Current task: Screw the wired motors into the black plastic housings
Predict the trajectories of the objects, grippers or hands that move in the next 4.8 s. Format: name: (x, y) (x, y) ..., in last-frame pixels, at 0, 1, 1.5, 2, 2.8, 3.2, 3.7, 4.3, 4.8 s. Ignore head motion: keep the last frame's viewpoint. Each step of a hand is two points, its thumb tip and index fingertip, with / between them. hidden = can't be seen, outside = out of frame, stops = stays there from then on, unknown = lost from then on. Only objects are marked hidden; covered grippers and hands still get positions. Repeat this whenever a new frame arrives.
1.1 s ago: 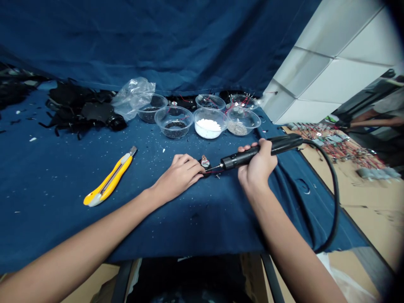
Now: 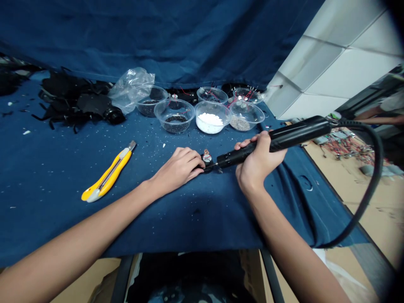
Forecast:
black corded electric screwdriver: (268, 142) (270, 132) (278, 135) (265, 139) (244, 145) stops
left hand: (204, 170)/(204, 166) (205, 175)/(203, 165) (200, 166)/(201, 163) (198, 160)/(201, 159) (201, 159)/(200, 155) (198, 157)/(202, 155) (196, 160)/(196, 157) (204, 169)/(203, 166) (204, 170)/(204, 167)
right hand: (265, 131)/(270, 137) (261, 119)/(269, 125) (279, 122)/(279, 129) unknown

